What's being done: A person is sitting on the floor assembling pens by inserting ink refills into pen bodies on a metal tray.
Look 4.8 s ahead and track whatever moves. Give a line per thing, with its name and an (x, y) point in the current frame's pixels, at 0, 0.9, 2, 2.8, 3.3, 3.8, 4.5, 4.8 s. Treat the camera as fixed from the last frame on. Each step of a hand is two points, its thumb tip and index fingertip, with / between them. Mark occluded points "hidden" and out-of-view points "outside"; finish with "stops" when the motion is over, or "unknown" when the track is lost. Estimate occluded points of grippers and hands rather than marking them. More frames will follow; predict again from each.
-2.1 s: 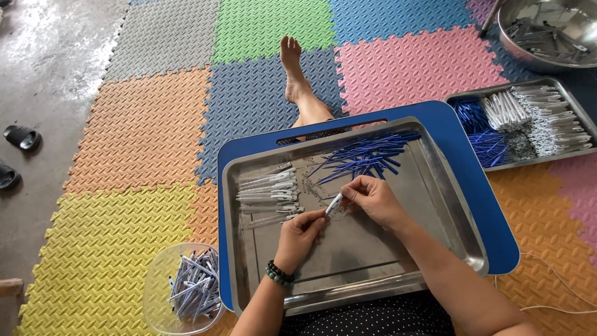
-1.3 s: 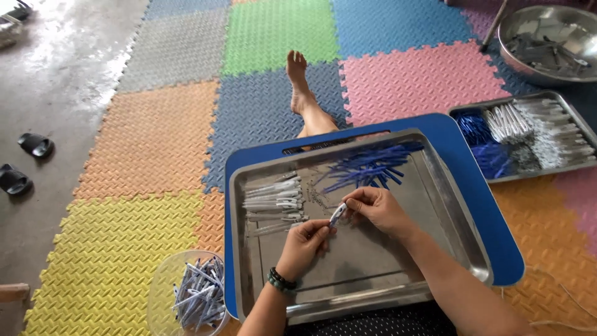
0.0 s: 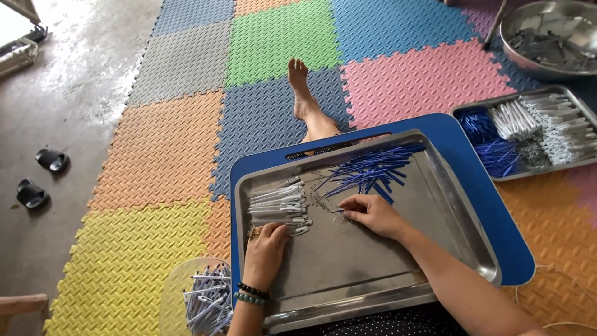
white pen barrel: (293, 231) (293, 233) (329, 218) (317, 213) (320, 216) (334, 224) (320, 217) (327, 221)
left hand: (286, 237)/(286, 227) (284, 238)/(281, 233) (323, 233)/(329, 224) (317, 228)/(322, 218) (318, 231)/(323, 219) (327, 239)/(333, 229) (318, 232)/(324, 221) (324, 237)/(329, 225)
right hand: (345, 216)/(339, 208) (353, 197)/(349, 191) (346, 207)/(341, 202) (363, 198)/(361, 194) (362, 194)/(357, 190) (367, 190)/(360, 188) (374, 194)/(378, 189) (366, 194)/(368, 192)

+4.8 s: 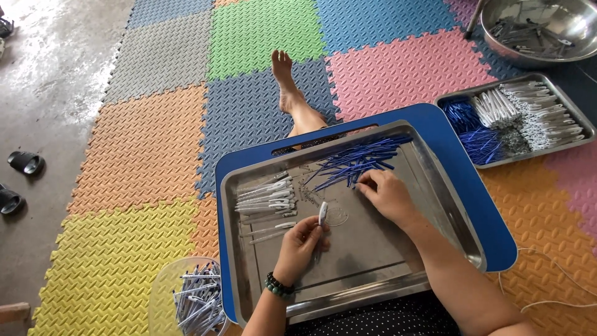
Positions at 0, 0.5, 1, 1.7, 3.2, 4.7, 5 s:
white pen barrel: (322, 216) (330, 216) (328, 216) (329, 215) (201, 232) hidden hidden
white pen barrel: hidden (276, 233) (276, 233) (276, 233) (276, 233) (324, 204) (327, 205)
blue pen tube: (358, 182) (340, 193) (338, 194) (337, 200) hidden hidden hidden
left hand: (319, 232)/(324, 219) (324, 233)/(329, 222) (322, 232)/(327, 221) (322, 232)/(327, 222) (198, 249)/(195, 239) (316, 220)/(319, 212) (316, 220)/(322, 213)
right hand: (361, 188)/(362, 185) (344, 194)/(343, 179) (343, 193)/(339, 181) (340, 194)/(340, 196) (341, 195)/(325, 187) (346, 189)/(344, 187) (339, 196)/(336, 194)

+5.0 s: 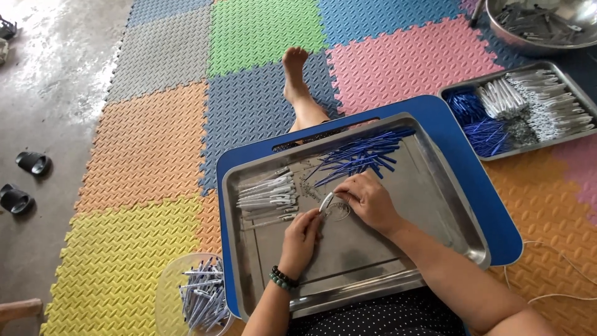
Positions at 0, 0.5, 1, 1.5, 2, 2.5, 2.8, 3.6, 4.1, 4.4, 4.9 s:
white pen barrel: (325, 204) (325, 206) (305, 202) (314, 203) (319, 207) (325, 210) (317, 208) (321, 209) (325, 210) stops
thin blue ink refill: hidden hidden hidden (366, 168) (353, 178) (347, 187) hidden hidden hidden hidden hidden
blue pen tube: hidden hidden hidden hidden hidden hidden hidden (346, 182) (341, 189) (338, 192) (339, 196)
right hand: (338, 195)/(335, 193) (338, 196)/(334, 190) (373, 171)/(371, 166) (383, 159)/(382, 155) (372, 165)/(378, 158) (361, 173)/(365, 167) (348, 187)/(344, 185) (348, 192)/(342, 173) (344, 186)/(343, 174) (342, 187)/(340, 178) (342, 188)/(341, 183)

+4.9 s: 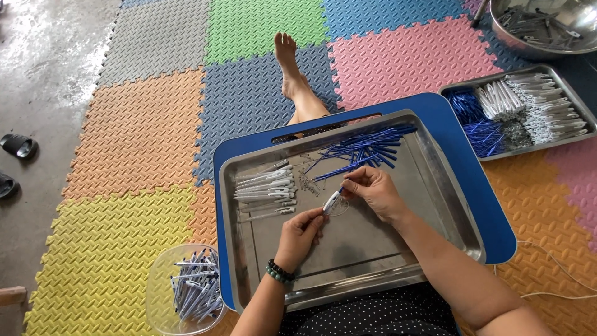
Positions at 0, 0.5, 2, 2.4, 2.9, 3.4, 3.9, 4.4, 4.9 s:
white pen barrel: (331, 203) (330, 203) (187, 279) hidden hidden hidden hidden hidden hidden
white pen barrel: (271, 215) (271, 215) (271, 215) (276, 215) (319, 192) (328, 202) (316, 199) (312, 193) (313, 195)
thin blue ink refill: hidden hidden hidden hidden hidden hidden (359, 165) (346, 173) (343, 176)
left hand: (320, 219)/(325, 210) (319, 218)/(324, 209) (178, 285)/(170, 280) (262, 223)/(266, 214) (315, 215)/(315, 203) (319, 222)/(322, 211) (317, 219)/(315, 208) (311, 216)/(308, 200) (310, 217)/(308, 200)
right hand: (345, 182)/(344, 177) (341, 185)/(338, 187) (335, 190)/(335, 188) (341, 193)/(337, 191) (350, 177)/(349, 170) (338, 192)/(339, 186) (373, 160)/(369, 153) (368, 173)/(368, 167) (362, 179)/(361, 173)

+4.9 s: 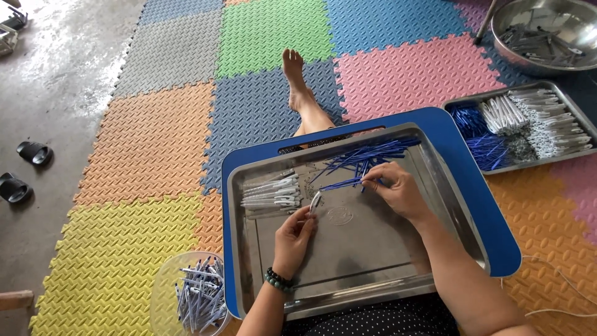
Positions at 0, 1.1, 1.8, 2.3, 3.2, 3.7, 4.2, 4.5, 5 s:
white pen barrel: (315, 202) (313, 205) (313, 213) (325, 205) (327, 208) stops
blue pen tube: hidden hidden hidden (354, 176) (341, 197) stops
left hand: (312, 223)/(311, 207) (317, 224)/(312, 207) (319, 223)/(292, 191) (318, 219)/(321, 206) (319, 221)/(323, 211) (322, 224)/(325, 216) (321, 224)/(325, 215) (324, 226)/(327, 218) (320, 227)/(322, 218)
right hand: (364, 188)/(363, 181) (581, 131)/(596, 119) (390, 178)/(392, 174) (361, 180)/(358, 171) (348, 198)/(346, 194) (353, 190)/(351, 187) (350, 189)/(349, 193) (353, 192)/(351, 195) (352, 196)/(346, 194)

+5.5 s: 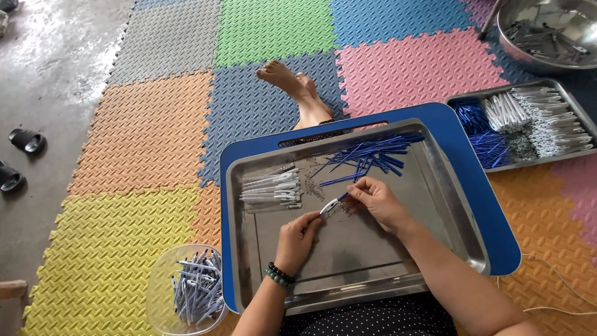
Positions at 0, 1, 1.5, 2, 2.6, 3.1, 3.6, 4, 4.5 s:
white pen barrel: (328, 208) (331, 211) (331, 211) (293, 199) (196, 281) hidden hidden hidden hidden
white pen barrel: hidden hidden hidden hidden (280, 210) (280, 210) (288, 212) (333, 202) (335, 207)
left hand: (317, 221)/(322, 215) (318, 222)/(321, 215) (319, 221)/(324, 216) (290, 219)/(289, 205) (198, 285)/(191, 283) (255, 221)/(255, 208) (279, 219)/(280, 212) (322, 222)/(328, 212) (324, 225)/(330, 216)
right hand: (348, 188)/(349, 192) (342, 199)/(342, 210) (343, 202)/(342, 207) (358, 177)/(356, 159) (327, 192)/(324, 183) (350, 177)/(341, 166) (356, 198)/(351, 192) (354, 182)/(356, 176) (346, 195)/(346, 190)

